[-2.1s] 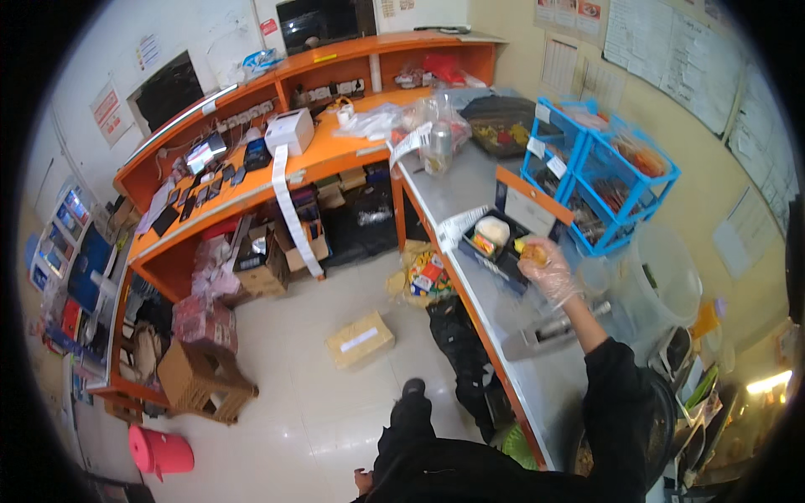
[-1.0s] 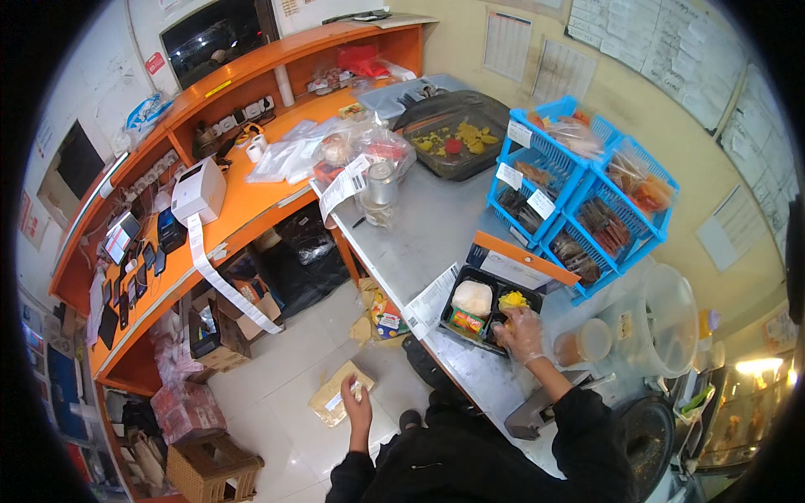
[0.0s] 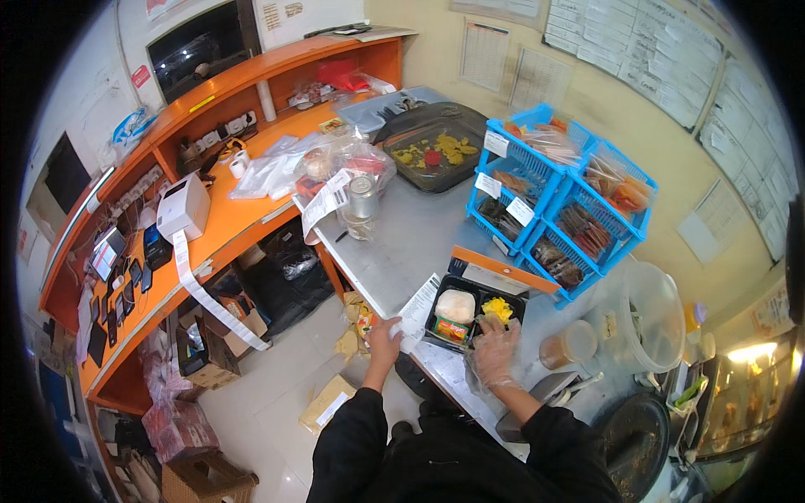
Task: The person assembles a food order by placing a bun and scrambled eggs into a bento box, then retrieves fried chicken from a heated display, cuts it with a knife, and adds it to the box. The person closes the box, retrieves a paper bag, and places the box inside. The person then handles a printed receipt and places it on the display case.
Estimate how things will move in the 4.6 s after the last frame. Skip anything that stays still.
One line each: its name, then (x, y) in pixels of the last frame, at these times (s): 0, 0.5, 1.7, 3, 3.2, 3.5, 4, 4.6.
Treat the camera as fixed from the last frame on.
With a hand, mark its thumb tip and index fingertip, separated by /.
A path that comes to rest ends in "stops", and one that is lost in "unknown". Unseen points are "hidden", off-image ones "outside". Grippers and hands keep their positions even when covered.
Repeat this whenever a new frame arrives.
orange-lidded bento box: (482, 304) (478, 307) (469, 320) (491, 329) stops
printed receipt with QR code: (416, 313) (428, 353) (421, 350) (437, 368) (437, 368) (437, 368) hidden hidden
left hand: (401, 336)/(399, 319) (416, 349)/(405, 328) (433, 373)/(428, 348) outside outside unknown
right hand: (475, 343)/(479, 335) (470, 349)/(479, 338) (480, 314)/(499, 264) outside outside outside outside outside

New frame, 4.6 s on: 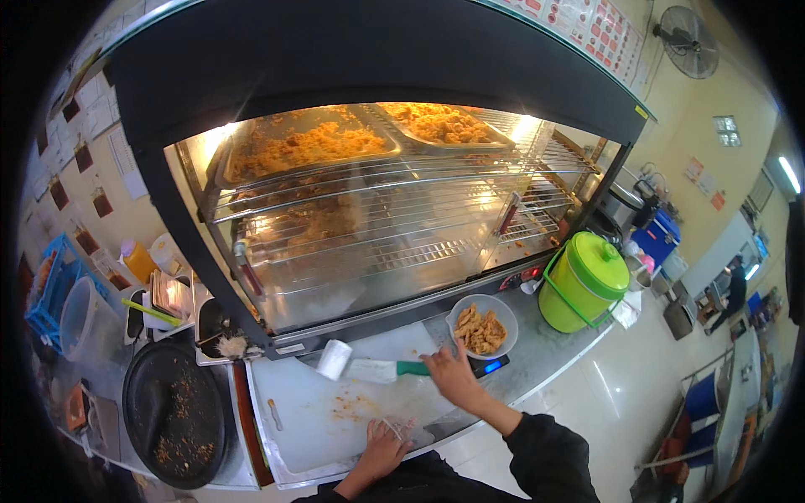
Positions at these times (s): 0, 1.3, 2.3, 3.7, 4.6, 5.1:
white bowl of fried chicken strips: (482, 327) (536, 201) (523, 183) (523, 183) hidden hidden
sliding glass door: (434, 207) (434, 207) (442, 207) (520, 201) hidden hidden
left hand: (411, 444)/(412, 422) (391, 422)/(374, 406) (378, 440)/(361, 425) (413, 457)/(402, 442) outside outside
right hand: (434, 374)/(425, 356) (568, 206)/(561, 208) (494, 209)/(507, 195) (498, 359)/(495, 355) outside outside

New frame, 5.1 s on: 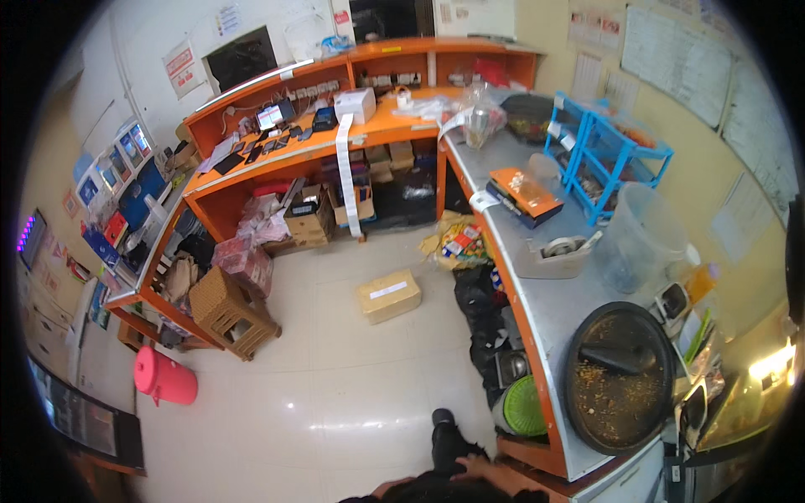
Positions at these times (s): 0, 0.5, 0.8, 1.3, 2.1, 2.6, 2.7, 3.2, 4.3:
grey tape dispenser: (555, 257) (555, 257) (555, 257) (557, 267) (471, 268) (414, 269) (406, 278) (458, 310) (492, 308)
left hand: (412, 482)/(413, 477) (396, 404)/(398, 403) (375, 362)/(376, 367) (387, 296)/(384, 302) (396, 239)/(392, 242) (387, 248)/(384, 249) (385, 252)/(381, 253) (396, 266)/(393, 268) (446, 256)/(451, 252)
right hand: (449, 479)/(457, 461) (424, 392)/(430, 391) (424, 313)/(436, 308) (547, 272)/(567, 290) (523, 264)/(529, 288) (383, 283)/(386, 291) (378, 292)/(378, 300) (458, 323)/(458, 335) (453, 262)/(459, 259)

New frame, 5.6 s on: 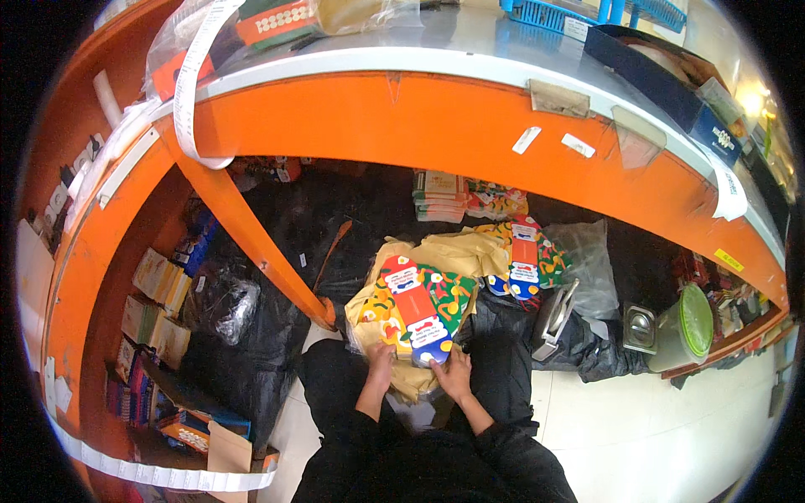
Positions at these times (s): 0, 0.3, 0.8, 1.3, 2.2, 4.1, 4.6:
thick stack of colorful flat cartons: (416, 309) (415, 313) (418, 309) (419, 310) (435, 288) (412, 332) (414, 327)
thin stack of colorful flat cartons: (522, 258) (522, 258) (522, 258) (522, 258) (522, 258) (517, 279) (510, 278)
left hand: (392, 345)/(389, 342) (382, 348)/(381, 343) (372, 329)/(379, 326) (362, 335)/(362, 329) (349, 320)/(357, 319) (365, 331)/(341, 310) (365, 332)/(340, 310)
right hand: (431, 360)/(452, 345) (427, 363)/(449, 344) (421, 368)/(446, 343) (417, 365)/(444, 343) (436, 341)/(457, 315) (520, 291)/(514, 298) (527, 255)/(533, 252)

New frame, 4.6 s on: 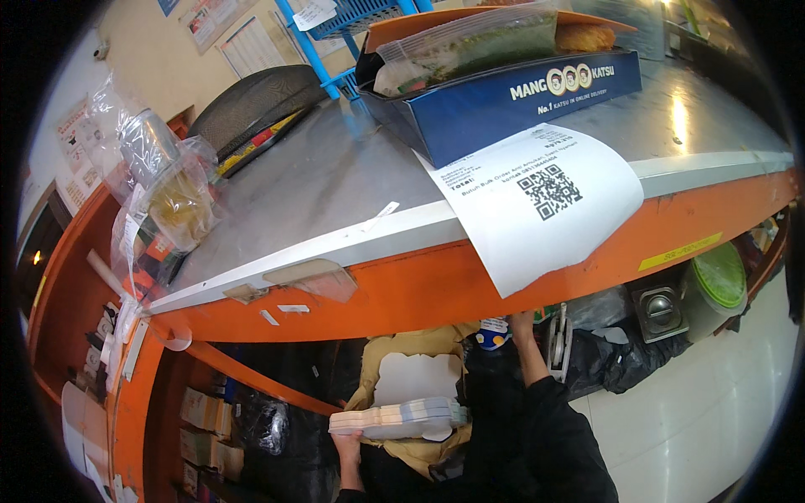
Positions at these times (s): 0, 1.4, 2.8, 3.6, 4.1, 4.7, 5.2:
thick stack of colorful flat cartons: (398, 416) (375, 429) (342, 443) (378, 436) (384, 434) (366, 452) (389, 463)
thin stack of colorful flat cartons: (499, 329) (484, 364) (430, 463) (428, 476) (425, 476) (460, 443) (504, 400)
left hand: (363, 428)/(343, 413) (368, 434)/(348, 414) (378, 443)/(355, 430) (388, 440)/(362, 426) (384, 439)/(364, 427) (386, 446)/(365, 436) (393, 479)/(378, 468)
right hand: (508, 300)/(515, 293) (593, 410)/(589, 365) (524, 485)/(524, 455) (496, 474)/(496, 459) (492, 476)/(492, 461) (541, 456)/(547, 430) (575, 418)/(565, 400)

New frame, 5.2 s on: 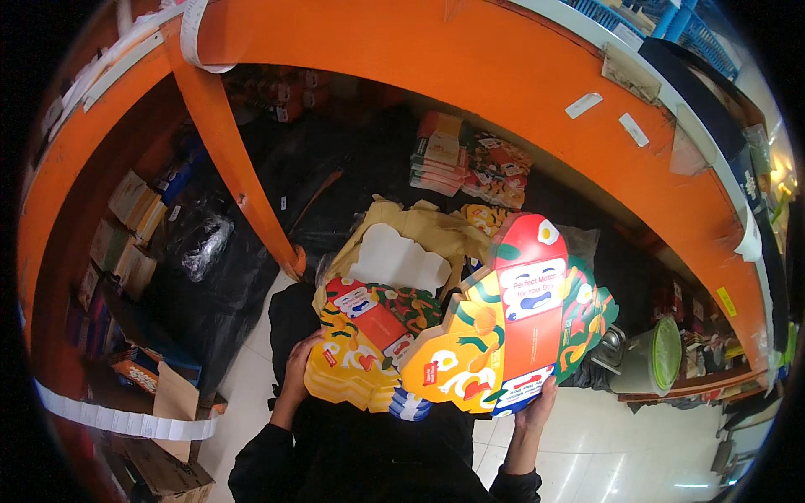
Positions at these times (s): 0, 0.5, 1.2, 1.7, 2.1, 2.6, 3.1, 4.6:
thick stack of colorful flat cartons: (369, 342) (365, 360) (364, 361) (354, 357) (361, 301) stops
thin stack of colorful flat cartons: (522, 327) (491, 308) (493, 313) (491, 317) (501, 320) (495, 323) (475, 331) (467, 348)
left hand: (330, 360)/(322, 340) (329, 352)/(321, 335) (325, 358)/(320, 337) (321, 368)/(317, 337) (302, 378)/(305, 338) (399, 335)/(408, 312) (389, 340)/(394, 326) (338, 373)/(358, 335)
right hand: (553, 378)/(544, 358) (538, 354)/(531, 340) (529, 366)/(529, 353) (537, 369)/(534, 356) (549, 379)/(546, 360) (544, 377)/(545, 356) (543, 390)/(538, 345) (550, 342)/(537, 328)

